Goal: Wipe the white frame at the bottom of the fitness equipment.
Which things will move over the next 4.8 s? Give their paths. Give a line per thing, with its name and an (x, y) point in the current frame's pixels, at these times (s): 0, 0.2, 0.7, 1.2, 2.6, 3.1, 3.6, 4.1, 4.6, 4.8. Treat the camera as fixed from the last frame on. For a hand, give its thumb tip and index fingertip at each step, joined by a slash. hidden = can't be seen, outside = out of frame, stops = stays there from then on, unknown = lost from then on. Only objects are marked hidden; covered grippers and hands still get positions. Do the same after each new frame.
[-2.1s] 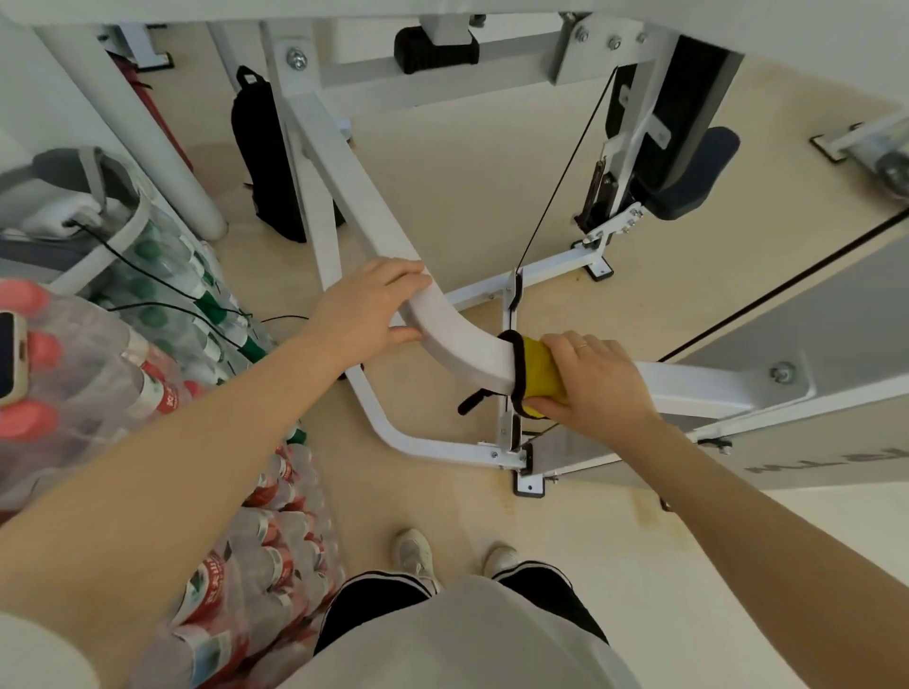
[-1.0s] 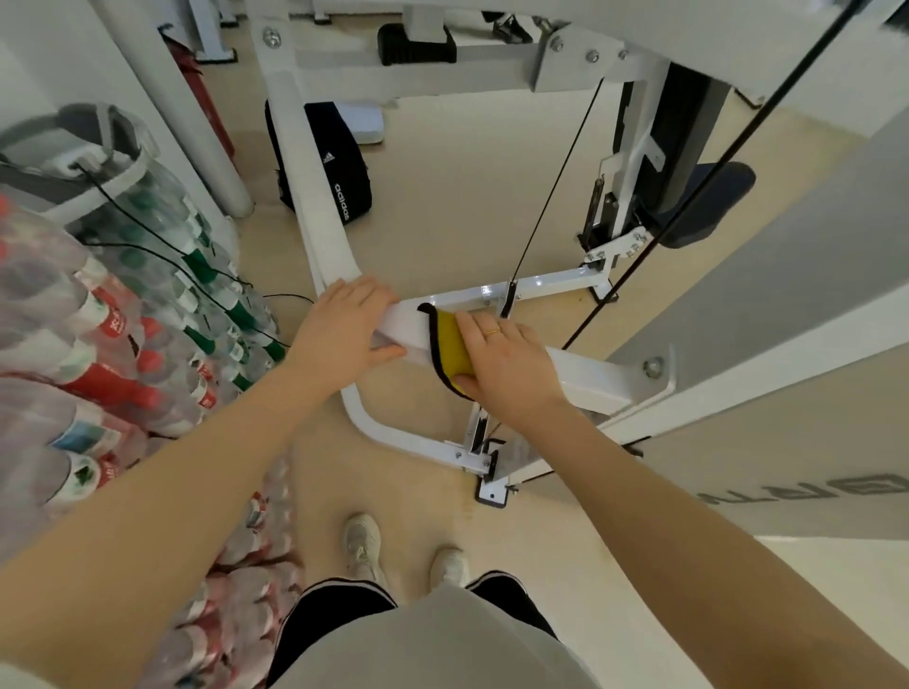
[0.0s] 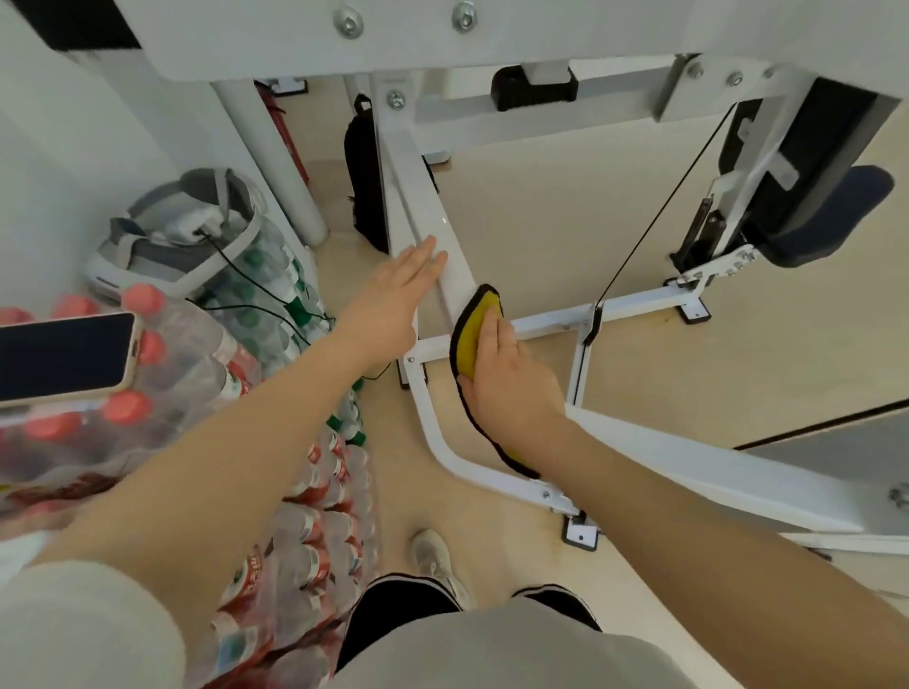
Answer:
yellow cloth with black trim: (480, 367) (450, 303) (441, 277) (412, 194) (456, 310) (469, 349) (472, 363) (617, 442) (752, 488) (712, 468)
left hand: (395, 313)/(437, 244) (380, 297)/(429, 239) (383, 248)/(409, 181) (359, 217)/(366, 156) (412, 264)/(433, 217) (412, 256)/(435, 211) (425, 262)/(440, 226) (547, 407)/(518, 351) (579, 457)/(520, 371) (566, 472)/(523, 372)
right hand: (458, 363)/(493, 296) (435, 298)/(470, 235) (422, 276)/(454, 209) (399, 210)/(418, 143) (432, 308)/(464, 239) (450, 348)/(483, 282) (455, 352)/(484, 303) (566, 457)/(586, 397) (730, 518)/(755, 445) (669, 486)/(692, 427)

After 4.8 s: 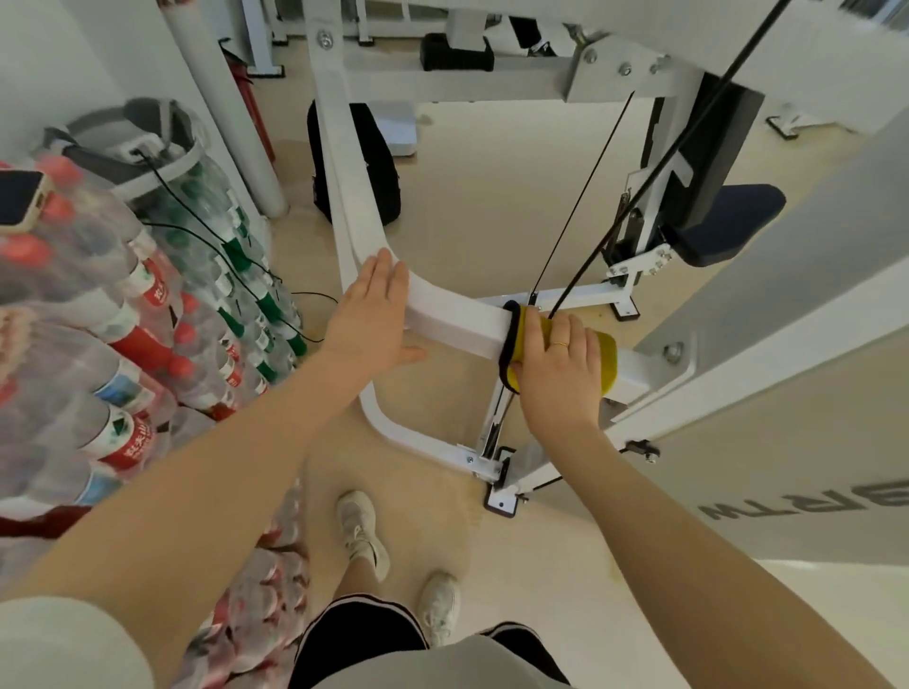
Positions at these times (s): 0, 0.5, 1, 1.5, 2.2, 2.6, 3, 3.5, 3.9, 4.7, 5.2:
yellow cloth with black trim: (554, 352) (469, 345) (383, 259) (382, 216) (381, 158) (395, 162) (357, 117) (358, 123) (360, 151) (399, 268) (386, 314)
left hand: (430, 346)/(398, 254) (449, 351)/(439, 243) (373, 228)/(383, 214) (353, 163)/(366, 127) (343, 152)/(381, 119) (361, 156)/(339, 93) (363, 154)/(336, 88) (363, 152)/(338, 90) (361, 142)/(341, 117) (366, 193)/(350, 133) (386, 244)/(361, 177)
right hand: (520, 369)/(540, 318) (480, 330)/(475, 301) (385, 265)/(383, 250) (408, 186)/(397, 196) (396, 136)/(399, 141) (395, 143)/(400, 148) (352, 128)/(341, 128) (359, 117)/(343, 116) (362, 138)/(341, 141) (386, 236)/(371, 257) (393, 260)/(379, 283)

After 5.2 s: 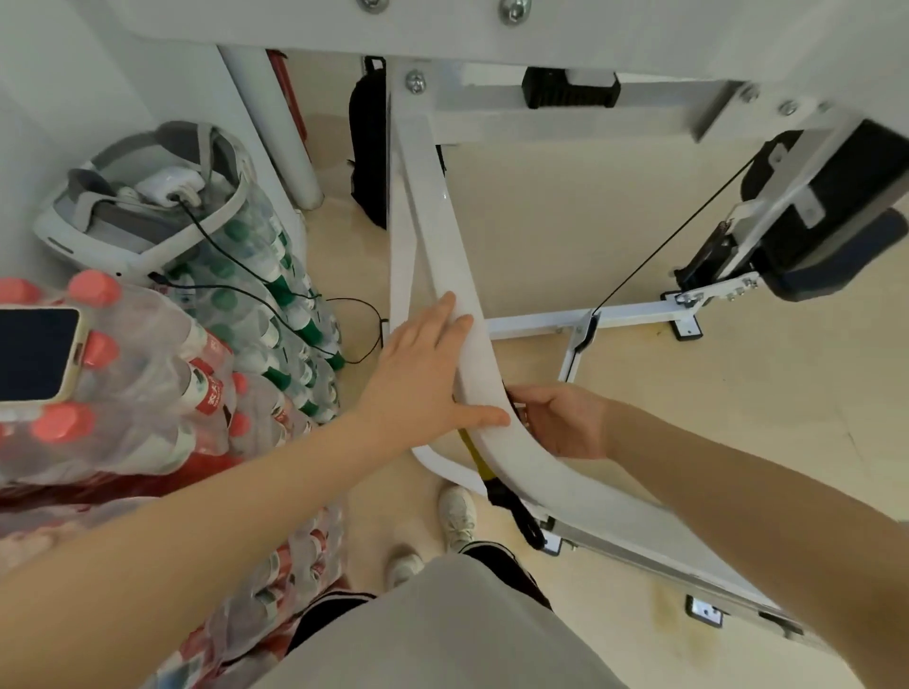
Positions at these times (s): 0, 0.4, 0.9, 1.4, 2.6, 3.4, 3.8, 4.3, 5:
yellow cloth with black trim: (490, 462) (484, 459) (534, 452) (591, 465) (429, 628) (393, 476) (413, 449) (413, 424) (396, 365)
left hand: (511, 411)/(472, 300) (530, 420)/(494, 325) (567, 458)/(489, 378) (600, 504)/(540, 431) (404, 589)/(407, 567) (394, 452)/(393, 442) (395, 436)/(394, 441) (388, 416)/(384, 403) (375, 398)/(378, 383)
right hand: (500, 393)/(477, 411) (497, 387)/(468, 379) (527, 435)/(508, 424) (588, 465)/(572, 465) (424, 604)/(416, 584) (392, 439)/(394, 441) (400, 429)/(405, 434) (418, 408)/(424, 391) (389, 374)/(408, 359)

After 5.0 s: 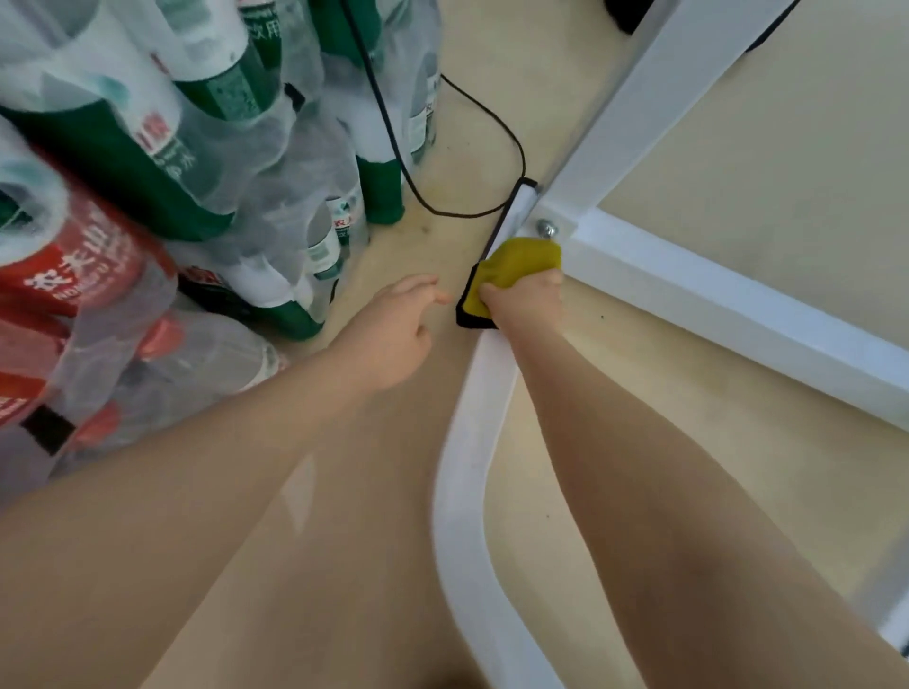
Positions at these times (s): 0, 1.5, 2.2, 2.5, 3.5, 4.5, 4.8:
yellow cloth with black trim: (508, 276) (445, 510) outside outside outside outside outside
left hand: (416, 320)/(446, 286) (438, 443)/(493, 412) (442, 614)/(476, 579) (494, 651)/(536, 608) outside/(576, 668) outside/(572, 664) (499, 661)/(535, 593)
right hand: (482, 286)/(541, 281) (430, 516)/(499, 469) outside/(553, 640) outside/(545, 651) outside outside/(604, 674) outside

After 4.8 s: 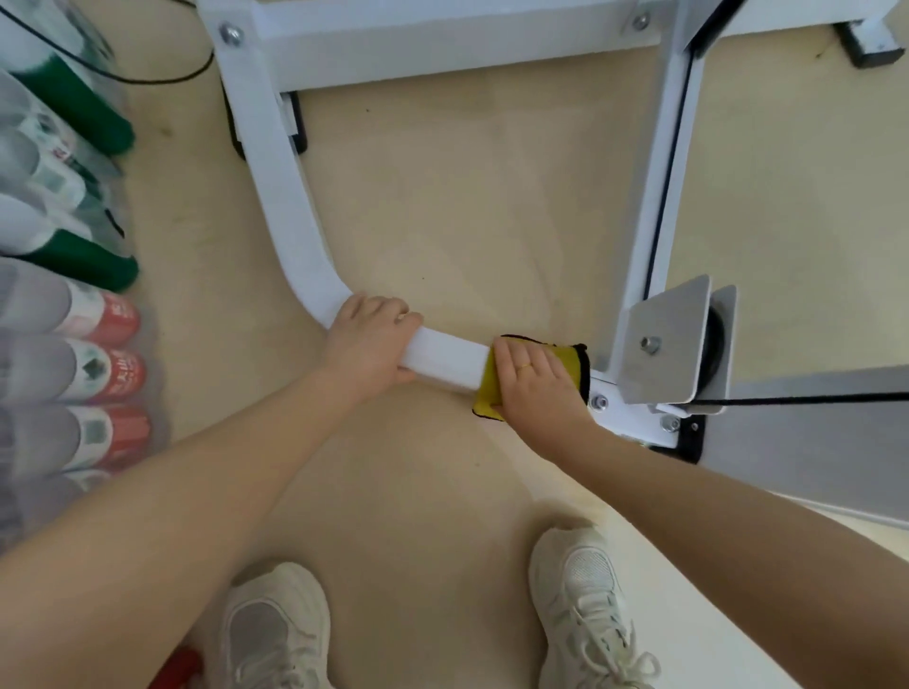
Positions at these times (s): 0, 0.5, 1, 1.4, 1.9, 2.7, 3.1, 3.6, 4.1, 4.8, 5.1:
yellow cloth with black trim: (528, 376) (489, 382) (451, 370) (406, 356) (388, 356) (298, 256) (291, 230) (288, 213) (415, 172) (535, 124) (662, 63)
left hand: (420, 362)/(419, 308) (394, 357)/(352, 256) (304, 329)/(302, 256) (297, 319)/(307, 257) (294, 303)/(305, 254) (260, 189)/(243, 130) (261, 166)/(247, 121) (248, 145)/(250, 120) (391, 72)/(396, 101) (509, 88)/(503, 86) (575, 91)/(571, 47)
right hand: (509, 423)/(516, 351) (471, 413)/(491, 348) (419, 386)/(413, 306) (370, 368)/(366, 293) (376, 325)/(365, 297) (286, 230)/(317, 179) (284, 199)/(307, 151) (286, 183)/(295, 129) (382, 131)/(390, 118) (564, 107)/(541, 111) (675, 46)/(680, 38)

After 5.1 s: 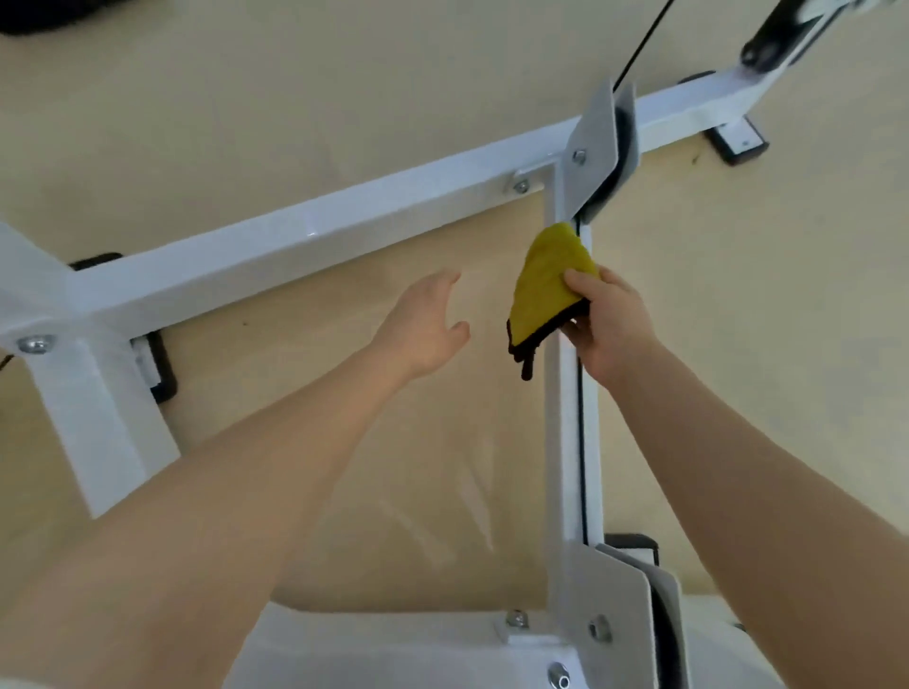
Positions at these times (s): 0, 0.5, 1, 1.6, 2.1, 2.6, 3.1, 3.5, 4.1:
yellow cloth with black trim: (550, 291) (571, 257) (568, 244) (571, 261) (570, 302) (567, 398) (573, 455) (570, 443) (571, 394)
left hand: (466, 317)/(453, 262) (427, 256)/(439, 195) (429, 262)/(434, 182) (428, 265)/(434, 184) (479, 335)/(492, 275) (529, 399)/(551, 353) (535, 402)/(551, 354) (534, 406)/(553, 360) (526, 377)/(543, 338)
right hand: (559, 276)/(563, 265) (546, 248)/(548, 266) (548, 245)/(603, 228) (546, 278)/(604, 248) (544, 319)/(603, 285) (528, 408)/(605, 371) (546, 448)/(566, 451) (538, 453)/(605, 423) (536, 413)/(599, 357)

